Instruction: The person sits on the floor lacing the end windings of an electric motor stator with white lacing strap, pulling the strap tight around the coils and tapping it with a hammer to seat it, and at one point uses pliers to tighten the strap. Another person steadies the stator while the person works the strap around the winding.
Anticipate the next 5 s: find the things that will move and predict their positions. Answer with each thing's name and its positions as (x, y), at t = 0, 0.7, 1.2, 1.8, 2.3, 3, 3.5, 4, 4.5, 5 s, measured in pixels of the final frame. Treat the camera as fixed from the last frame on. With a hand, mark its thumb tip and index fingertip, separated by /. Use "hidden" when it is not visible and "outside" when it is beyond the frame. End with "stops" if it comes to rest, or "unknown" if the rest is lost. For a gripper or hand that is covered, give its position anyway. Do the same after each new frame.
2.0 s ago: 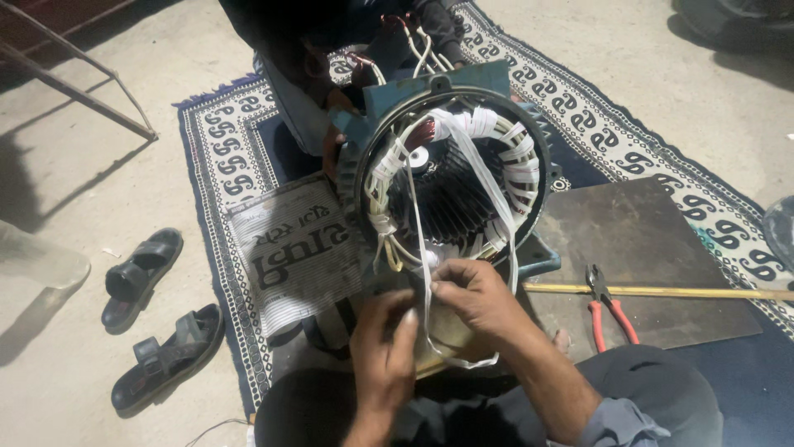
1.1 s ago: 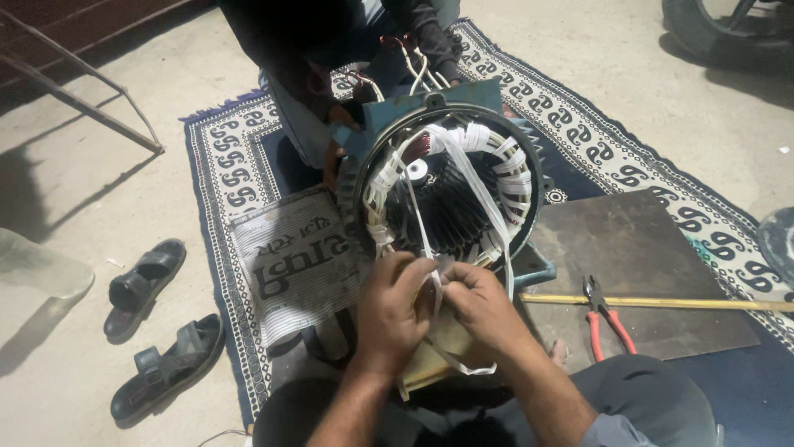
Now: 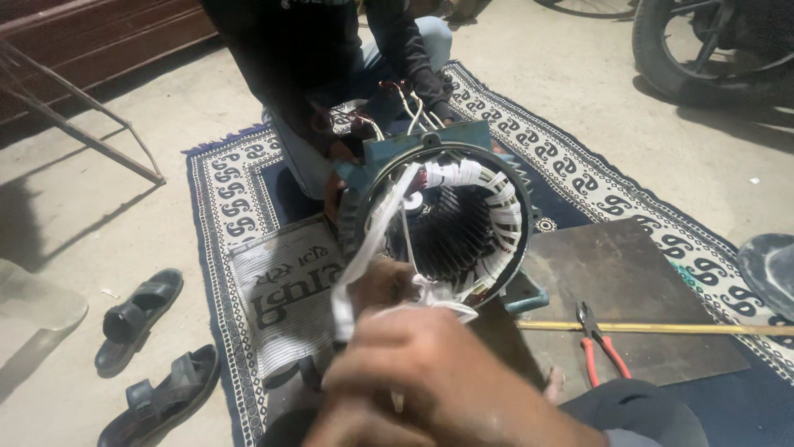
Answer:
white lacing strap: (360, 276) (364, 306) (361, 307) (365, 304) (368, 296) (504, 214) (481, 200) (439, 310) (453, 308) (494, 348)
left hand: (417, 304)/(409, 282) (408, 280)/(402, 274) (405, 282)/(401, 269) (407, 282)/(402, 269) (404, 285)/(405, 271) (423, 273)/(413, 255) (419, 274)/(410, 257) (419, 176)/(400, 142) (405, 194)/(425, 117) (453, 229)/(462, 196)
right hand: (375, 358)/(372, 335) (438, 188)/(435, 192) (427, 182)/(429, 164) (414, 185)/(410, 194) (432, 180)/(425, 185) (644, 293)/(662, 271) (425, 211)/(431, 218) (446, 341)/(443, 332) (462, 337)/(457, 333) (519, 399)/(514, 384)

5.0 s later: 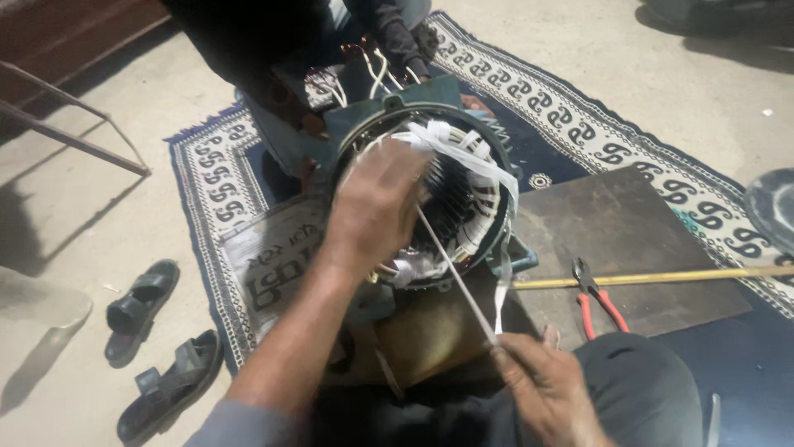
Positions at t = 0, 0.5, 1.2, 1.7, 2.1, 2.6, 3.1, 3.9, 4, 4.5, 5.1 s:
white lacing strap: (478, 313) (470, 289) (454, 271) (458, 273) (461, 278) (457, 296) (458, 298) (466, 287) (463, 285) (463, 254) (427, 166)
metal-handled hammer: hidden outside outside (570, 285) (439, 186) (460, 204) (467, 155) (444, 140) (457, 117) (517, 217) (493, 170)
left hand: (425, 194)/(430, 158) (454, 209)/(456, 199) (448, 214)/(454, 203) (456, 222)/(464, 204) (459, 223)/(461, 210) (467, 237)/(465, 227) (465, 236)/(467, 224) (462, 238)/(465, 230) (460, 233)/(461, 226) (441, 206)/(442, 208) (369, 55)/(378, 48)
right hand: (509, 360)/(504, 345) (479, 441)/(466, 415) outside/(448, 431) (572, 298)/(573, 297) (457, 191)/(469, 202) (465, 189)/(465, 178) (489, 164)/(508, 165) (472, 148)/(497, 153) (474, 142)/(485, 146) (539, 238)/(549, 235) (499, 181)/(515, 183)

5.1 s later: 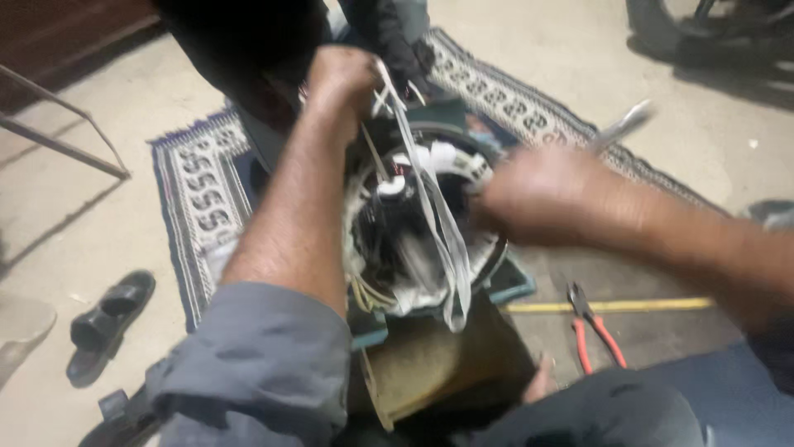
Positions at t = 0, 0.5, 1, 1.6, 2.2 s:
metal-handled hammer: (496, 199) (488, 196) (445, 178) (456, 251) (464, 242)
right hand: (502, 209)/(519, 212) (483, 204)/(487, 207) (445, 170)/(460, 163) (464, 250)/(468, 230) (477, 239)/(476, 222)

